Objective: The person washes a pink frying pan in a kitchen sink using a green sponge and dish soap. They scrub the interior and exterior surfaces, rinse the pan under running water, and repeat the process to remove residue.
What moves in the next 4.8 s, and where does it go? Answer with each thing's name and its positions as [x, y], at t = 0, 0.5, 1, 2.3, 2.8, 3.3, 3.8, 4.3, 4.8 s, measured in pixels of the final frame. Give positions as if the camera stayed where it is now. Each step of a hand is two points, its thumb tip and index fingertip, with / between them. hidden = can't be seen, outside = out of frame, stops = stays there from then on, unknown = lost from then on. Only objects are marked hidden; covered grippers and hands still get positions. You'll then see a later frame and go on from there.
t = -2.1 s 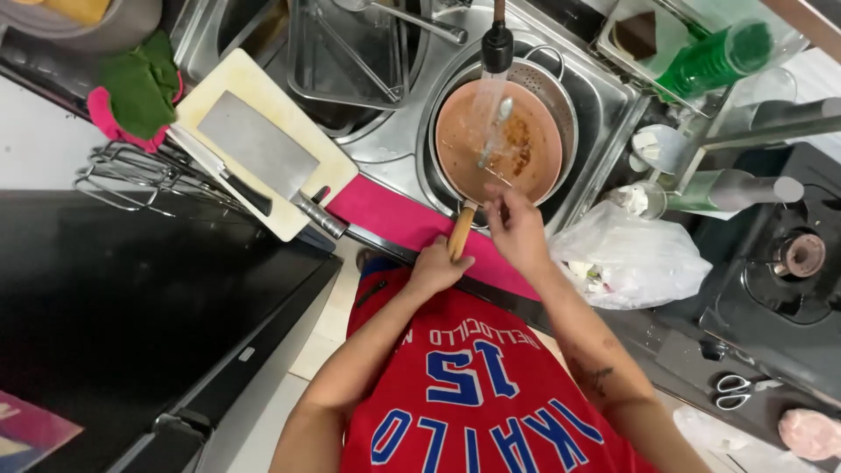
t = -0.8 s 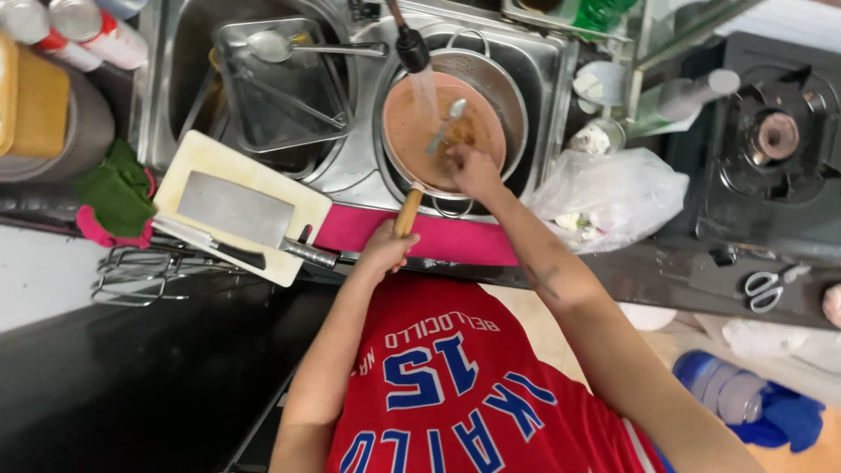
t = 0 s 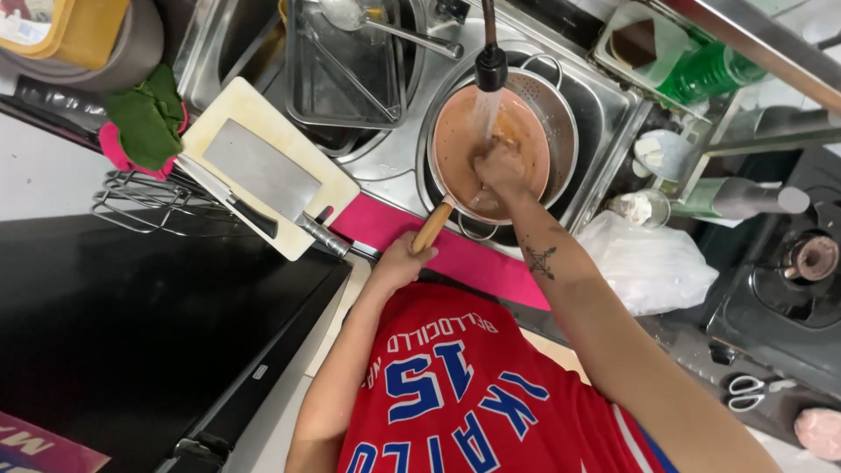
small metal spoon: [506, 163] [509, 176] [505, 191] [508, 177] [507, 167] [497, 145] [504, 141] [480, 156] [499, 196]
right hand: [480, 157]/[493, 151] [524, 195]/[531, 192] [515, 210]/[517, 211] [522, 179]/[530, 179] [520, 183]/[526, 176] [502, 174]/[511, 172] [511, 159]/[515, 159] [489, 183]/[492, 178] [513, 222]/[515, 223]

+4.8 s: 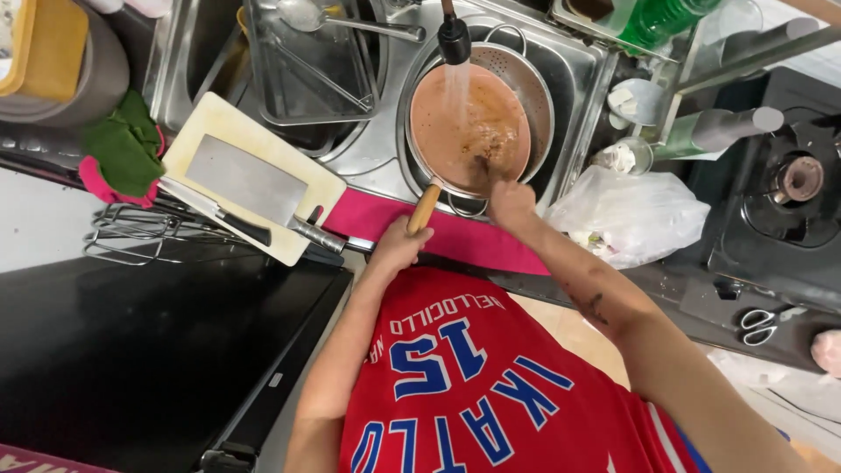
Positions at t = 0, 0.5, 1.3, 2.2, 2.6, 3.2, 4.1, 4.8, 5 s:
pink frying pan with wooden handle: [469, 129] [468, 130] [467, 129] [467, 127] [466, 128] [473, 105] [474, 114] [457, 145] [461, 140]
small metal spoon: [484, 169] [503, 159] [482, 152] [486, 162] [516, 169] [567, 187] [522, 143] hidden hidden
green dish soap bottle: [661, 20] [661, 20] [661, 20] [661, 20] [661, 20] [661, 20] [661, 20] outside outside
left hand: [428, 229]/[422, 232] [428, 231]/[420, 233] [428, 230]/[422, 231] [434, 225]/[422, 228] [449, 219]/[441, 214] [441, 215]/[431, 198] [448, 226]/[434, 209] [449, 226]/[438, 227] [447, 221]/[437, 220]
right hand: [501, 193]/[504, 195] [510, 183]/[513, 188] [497, 184]/[503, 184] [491, 184]/[499, 194] [521, 201]/[516, 194] [562, 225]/[558, 215] [517, 178]/[519, 169] outside outside

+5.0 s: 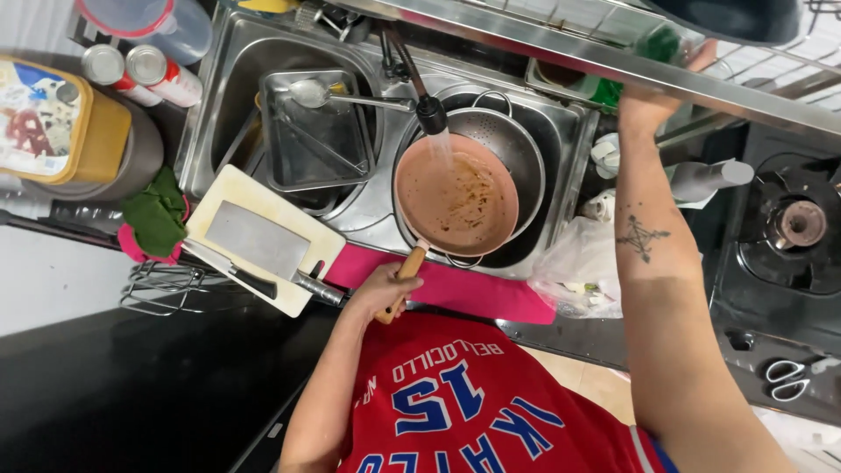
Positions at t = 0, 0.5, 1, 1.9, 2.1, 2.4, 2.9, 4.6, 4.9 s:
green dish soap bottle: [637, 66] [655, 114] [524, 201] [531, 180] [536, 166] [545, 169] [553, 165] [658, 66] [670, 49]
left hand: [422, 281]/[414, 280] [424, 262]/[414, 267] [559, 157]/[582, 122] [605, 66]/[573, 93] [616, 40]/[589, 72] [606, 35]/[591, 64] [556, 52]/[552, 71] [649, 145]/[641, 113] [460, 252]/[443, 217]
right hand: [640, 73]/[731, 72] [663, 96]/[759, 120] [517, 203]/[571, 154] [544, 146]/[592, 109] [555, 129]/[590, 108] [576, 117]/[588, 111] [586, 110]/[597, 110] [677, 34]/[768, 9] [695, 12]/outside

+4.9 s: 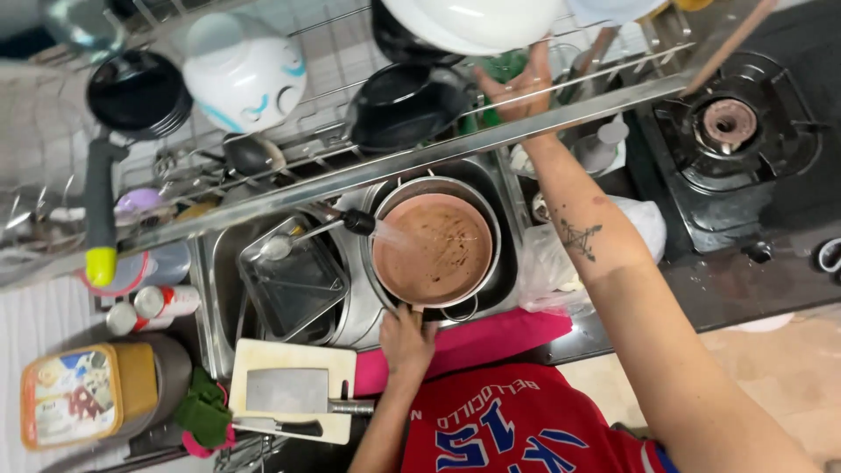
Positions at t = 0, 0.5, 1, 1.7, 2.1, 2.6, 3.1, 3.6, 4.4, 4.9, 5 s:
pink frying pan with wooden handle: [432, 248] [436, 247] [445, 241] [432, 244] [427, 228] [420, 239] [414, 232] [430, 219] [427, 241] stops
green dish soap bottle: [497, 81] [505, 90] [503, 106] stops
green sponge: hidden hidden hidden hidden hidden hidden [462, 251] [441, 298] [412, 255] [401, 230] [413, 229]
left hand: [436, 322]/[404, 302] [419, 350]/[406, 340] [427, 360]/[425, 353] [433, 352]/[427, 345] [432, 351]/[430, 345] [417, 376]/[418, 367] [416, 391]/[412, 383] [424, 371]/[425, 364] [417, 391]/[412, 388] [412, 400]/[412, 389] [412, 401]/[412, 390]
right hand: [475, 66]/[536, 15] [475, 108]/[524, 80] [423, 145]/[410, 121] [419, 140]/[419, 132] [403, 268]/[380, 246] [402, 241]/[380, 227] [459, 251]/[454, 252] [434, 308]/[437, 319] [421, 261]/[425, 267] [413, 245]/[391, 220] [408, 300]/[382, 273]

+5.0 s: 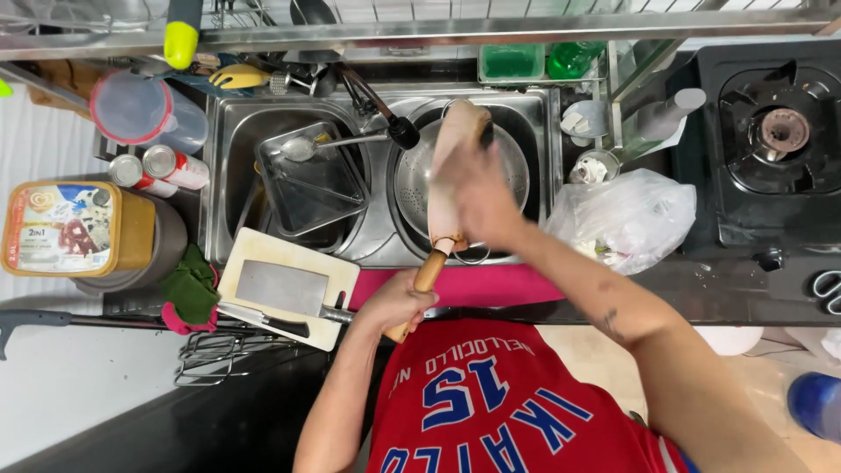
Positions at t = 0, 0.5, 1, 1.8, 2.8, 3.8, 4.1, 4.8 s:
pink frying pan with wooden handle: [456, 173] [466, 168] [467, 171] [474, 184] [419, 188] [425, 183] [408, 182] [425, 202]
green sponge: [482, 130] [506, 155] [481, 166] [531, 157] [396, 179] [388, 178] [433, 227] [393, 232]
left hand: [433, 300]/[433, 293] [437, 307]/[439, 297] [448, 296]/[447, 290] [443, 302]/[436, 286] [372, 296]/[372, 280] [361, 276]/[364, 270] [356, 278]/[358, 271] [373, 296]/[373, 278]
right hand: [464, 194]/[444, 161] [506, 142]/[497, 149] [496, 178]/[493, 158] [532, 132]/[536, 124] [401, 186]/[399, 163] [378, 178]/[380, 176] [434, 238]/[427, 235] [387, 229]/[385, 220]

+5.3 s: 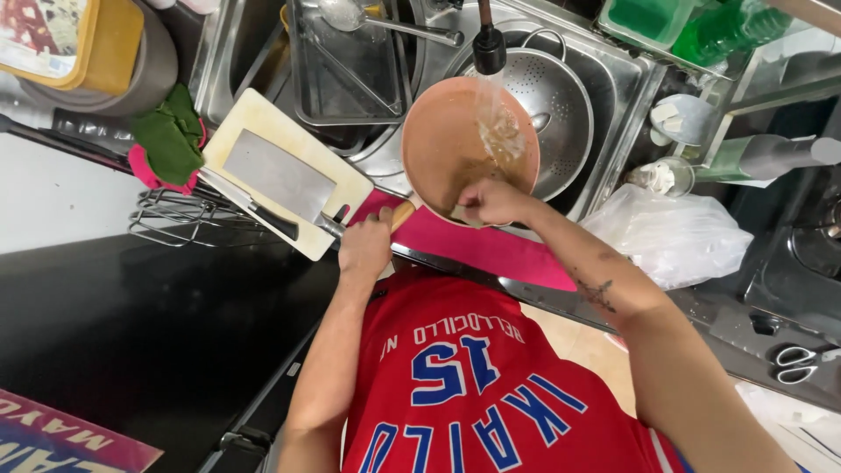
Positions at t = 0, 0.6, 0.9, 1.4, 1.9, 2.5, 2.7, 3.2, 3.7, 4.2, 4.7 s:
pink frying pan with wooden handle: [470, 150] [459, 152] [458, 153] [458, 151] [459, 152] [455, 154] [455, 156] [457, 153] [457, 152] stops
green sponge: [461, 208] [464, 167] [474, 167] [467, 197] [484, 177] [485, 176] [482, 184] [462, 203] [465, 182] [417, 130] [488, 130]
left hand: [380, 238]/[384, 213] [371, 248]/[375, 223] [371, 247]/[376, 224] [372, 247]/[376, 224] [374, 248]/[376, 226] [370, 249]/[375, 225] [370, 250]/[374, 226] [371, 247]/[375, 225] [372, 247]/[375, 223] [373, 249]/[374, 227] [372, 254]/[371, 228]
right hand: [465, 213]/[460, 210] [465, 171]/[464, 166] [479, 165]/[480, 163] [466, 197]/[465, 197] [487, 188]/[490, 188] [481, 186]/[486, 186] [486, 186]/[488, 186] [452, 211]/[452, 212] [471, 186]/[467, 187] [425, 153]/[413, 137] [491, 147]/[491, 140]

